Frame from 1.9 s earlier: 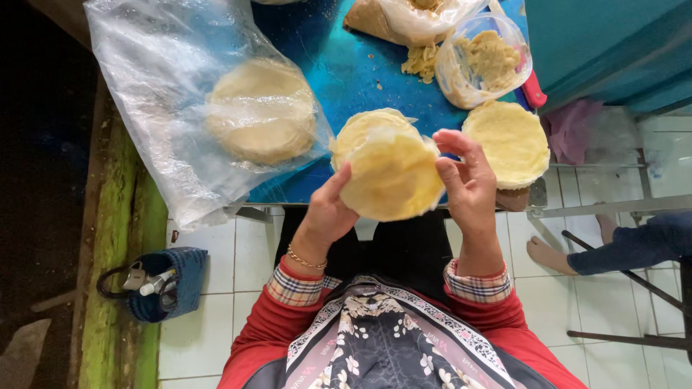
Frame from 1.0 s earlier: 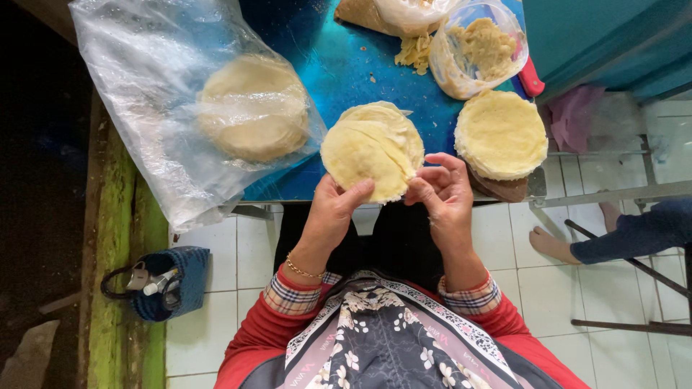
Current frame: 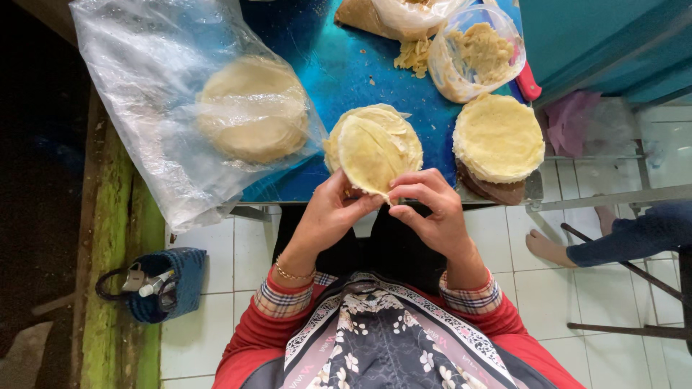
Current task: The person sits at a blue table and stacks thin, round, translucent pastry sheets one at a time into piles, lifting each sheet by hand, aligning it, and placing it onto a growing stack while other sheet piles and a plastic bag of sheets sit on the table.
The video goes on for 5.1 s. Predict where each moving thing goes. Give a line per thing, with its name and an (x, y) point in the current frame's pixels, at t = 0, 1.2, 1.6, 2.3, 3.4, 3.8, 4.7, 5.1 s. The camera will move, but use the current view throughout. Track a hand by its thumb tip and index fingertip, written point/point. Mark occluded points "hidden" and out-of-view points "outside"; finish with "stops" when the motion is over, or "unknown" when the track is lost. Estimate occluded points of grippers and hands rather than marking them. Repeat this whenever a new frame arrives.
thin round pale yellow pastry sheet: (370, 158) (384, 162) (381, 159) (372, 167) (385, 148) (390, 144) (396, 149) (403, 151)
left hand: (380, 198)/(379, 171) (353, 188)/(370, 147) (365, 201)/(372, 159) (354, 165)/(356, 140) (357, 175)/(365, 167) (366, 184)/(367, 167) (370, 182)/(373, 178) (376, 178)/(380, 175)
right hand: (389, 210)/(394, 195) (384, 178)/(389, 162) (377, 190)/(382, 179) (399, 145)/(410, 119) (373, 167)/(377, 164) (375, 191)/(379, 180) (398, 172)/(399, 167) (401, 169)/(406, 169)

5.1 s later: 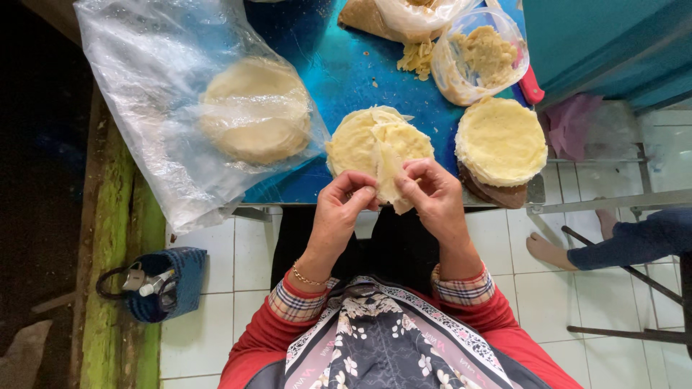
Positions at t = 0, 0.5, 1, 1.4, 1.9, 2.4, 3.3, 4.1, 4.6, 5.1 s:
thin round pale yellow pastry sheet: (400, 160) (395, 168) (422, 161) (423, 182) (478, 168) (536, 180) (395, 154) (391, 150) (399, 152) (396, 161)
thin round pale yellow pastry sheet: hidden hidden hidden hidden (395, 151) (415, 128) (379, 126) stops
left hand: (373, 187)/(376, 184) (371, 171)/(372, 170) (371, 174)/(374, 162) (382, 164)/(388, 153) (349, 127)/(344, 124) (391, 114)/(380, 95) (363, 146)/(390, 135) (363, 181)/(365, 167) (374, 188)/(374, 172) (383, 173)/(382, 167)
right hand: (398, 178)/(403, 178) (422, 166)/(424, 166) (446, 144)/(444, 137) (459, 160)/(455, 151) (530, 150)/(522, 144) (578, 175)/(572, 154) (407, 173)/(407, 161) (376, 183)/(382, 174) (387, 181)/(389, 177) (406, 175)/(405, 173)

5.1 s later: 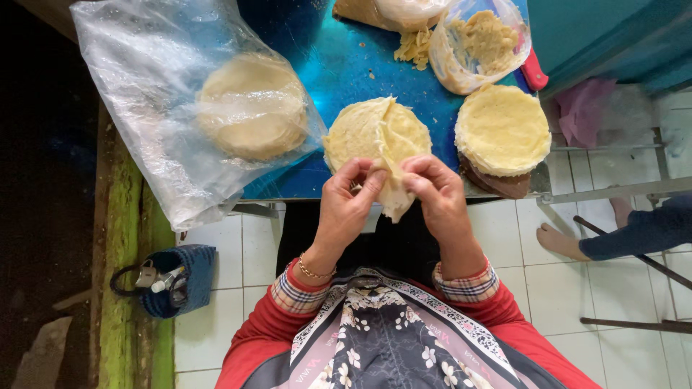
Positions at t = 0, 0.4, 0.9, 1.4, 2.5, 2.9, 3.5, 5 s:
thin round pale yellow pastry sheet: (398, 162) (409, 180) (411, 187) (419, 182) (528, 175) (463, 170) (529, 82) (486, 123)
left hand: (384, 176)/(382, 169) (407, 176)/(406, 170) (402, 176)/(396, 151) (383, 153)/(382, 158) (389, 117)/(377, 88) (468, 151)/(464, 147) (495, 73)/(496, 70) (365, 122)/(355, 115)
right hand: (409, 178)/(408, 174) (414, 164)/(424, 159) (429, 167)/(433, 161) (446, 159)/(442, 156) (553, 153)/(547, 147) (480, 173)/(483, 143) (548, 96)/(556, 90) (506, 140)/(510, 137)

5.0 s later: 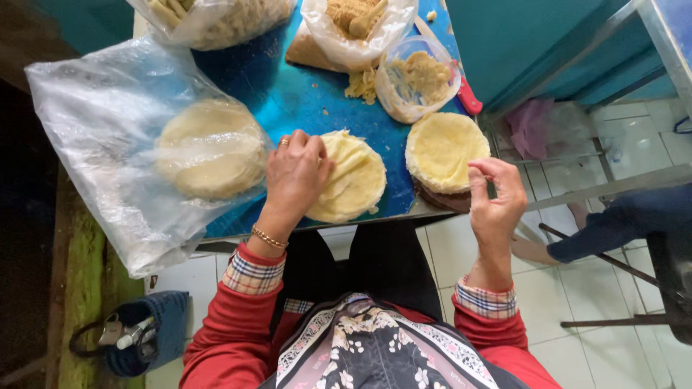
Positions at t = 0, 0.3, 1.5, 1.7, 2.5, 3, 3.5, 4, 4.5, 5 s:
thin round pale yellow pastry sheet: (333, 172) (333, 172) (333, 172) (333, 172) (333, 172) (333, 172) (331, 181) (326, 174) (338, 231) (340, 211)
thin round pale yellow pastry sheet: (346, 173) (355, 163) (450, 153) (450, 152) (447, 155) (442, 153) stops
left hand: (329, 160)/(318, 154) (348, 161)/(342, 156) (426, 133)/(427, 111) (421, 134)/(421, 114) (417, 141)/(420, 130) (329, 188)/(324, 166) (326, 185)/(324, 177) (319, 181)/(324, 158) (323, 220)/(336, 206) (344, 203)/(346, 192)
right hand: (472, 167)/(475, 163) (401, 179)/(398, 147) (467, 128)/(471, 124) (469, 129)/(474, 126) (474, 128)/(478, 122) (368, 171)/(368, 159) (376, 196)/(367, 186) (345, 223)/(335, 214) (373, 210)/(369, 198) (362, 200)/(362, 178)

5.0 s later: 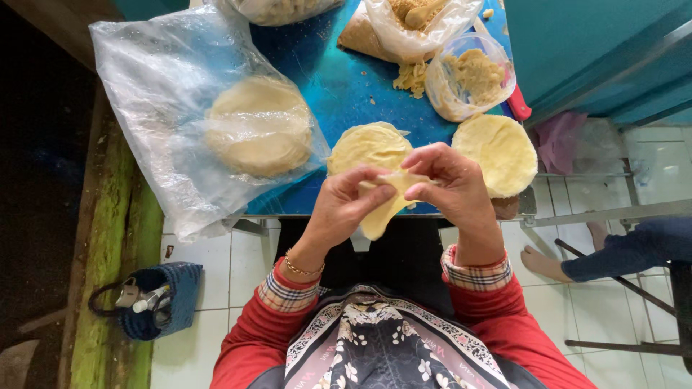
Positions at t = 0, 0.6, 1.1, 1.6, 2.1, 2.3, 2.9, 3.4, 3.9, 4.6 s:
thin round pale yellow pastry sheet: (389, 200) (401, 193) (378, 175) (381, 177) (381, 179) (381, 179) (396, 192) (400, 204) (408, 217) (403, 217)
left hand: (389, 194)/(392, 183) (375, 187)/(382, 181) (364, 160)/(365, 156) (376, 178)/(375, 178) (372, 171)/(374, 169) (365, 172)/(368, 170) (369, 189)/(370, 184) (380, 192)/(384, 184) (391, 199)/(393, 191) (402, 209)/(399, 193)
right hand: (408, 192)/(411, 170) (413, 169)/(416, 156) (378, 144)/(383, 128) (384, 173)/(384, 170) (383, 177)/(385, 172) (399, 171)/(397, 171) (407, 185)/(412, 179) (409, 196)/(411, 188) (426, 198)/(431, 196) (421, 208)/(429, 202)

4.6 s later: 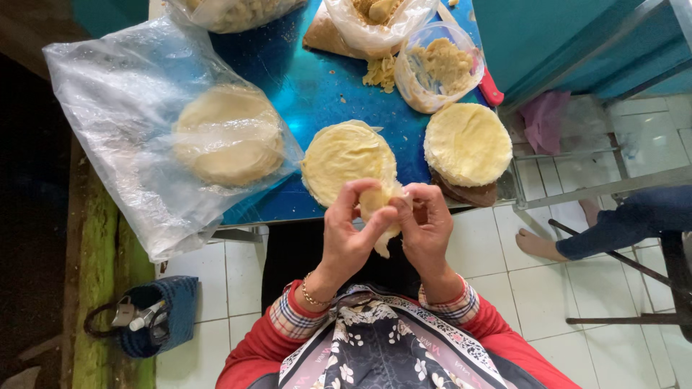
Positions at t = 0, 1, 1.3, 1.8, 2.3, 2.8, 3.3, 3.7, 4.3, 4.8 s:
thin round pale yellow pastry sheet: (383, 213) (387, 218) (383, 222) (361, 184) (385, 159) (346, 159) stops
thin round pale yellow pastry sheet: hidden hidden hidden (472, 192) (524, 207) (455, 220) (519, 134) (470, 138) (467, 140) (460, 142)
left hand: (380, 205)/(376, 189) (382, 198)/(380, 193) (360, 199)/(359, 197) (311, 156)/(314, 155) (366, 123)/(358, 117) (436, 199)/(452, 196) (488, 127)/(489, 120) (434, 159)/(449, 156) (403, 177)/(415, 160) (325, 200)/(327, 187)
right hand: (400, 203)/(408, 196) (408, 211)/(410, 193) (416, 191)/(424, 192) (523, 177)/(523, 179) (570, 193)/(563, 193) (497, 194)/(491, 185) (546, 134)/(550, 129) (493, 169)/(488, 158) (495, 172)/(495, 156) (373, 194)/(370, 186)

